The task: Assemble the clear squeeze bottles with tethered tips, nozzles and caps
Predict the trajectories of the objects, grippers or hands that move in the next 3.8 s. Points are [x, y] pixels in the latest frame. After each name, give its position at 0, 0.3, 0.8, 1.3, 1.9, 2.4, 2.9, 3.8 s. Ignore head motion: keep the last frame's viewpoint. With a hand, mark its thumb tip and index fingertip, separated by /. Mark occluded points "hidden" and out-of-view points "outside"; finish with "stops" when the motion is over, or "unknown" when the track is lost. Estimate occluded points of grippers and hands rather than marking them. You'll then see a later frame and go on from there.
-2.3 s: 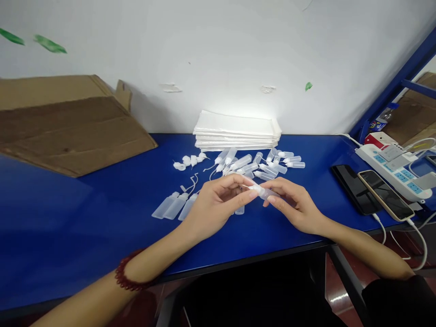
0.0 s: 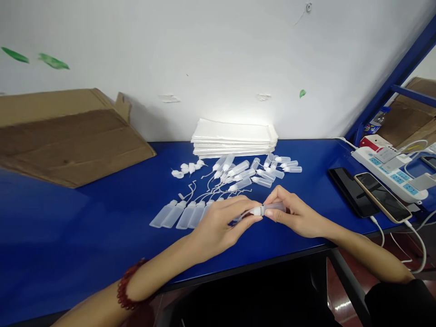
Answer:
white nozzle cap with tethered tip: [257, 212] [259, 213] [260, 215] [259, 211] [261, 219] [261, 219] [263, 217] [263, 215]
left hand: [260, 214]/[267, 212] [260, 216]/[267, 210] [262, 217]/[266, 215] [254, 207]/[257, 212] [261, 221]/[264, 223] [264, 221]/[262, 234] [263, 218]/[263, 219] [265, 216]/[257, 219]
right hand: [263, 213]/[268, 210] [265, 208]/[270, 209] [263, 214]/[270, 212] [263, 215]/[268, 212] [260, 221]/[270, 217] [261, 223]/[268, 220] [260, 210]/[272, 212] [259, 214]/[269, 212]

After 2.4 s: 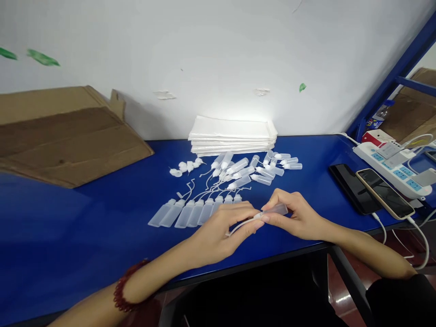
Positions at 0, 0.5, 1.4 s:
left hand: [262, 220]/[260, 233] [261, 216]/[261, 218] [263, 215]/[256, 218]
right hand: [259, 221]/[267, 219] [258, 208]/[271, 210] [257, 213]/[268, 210]

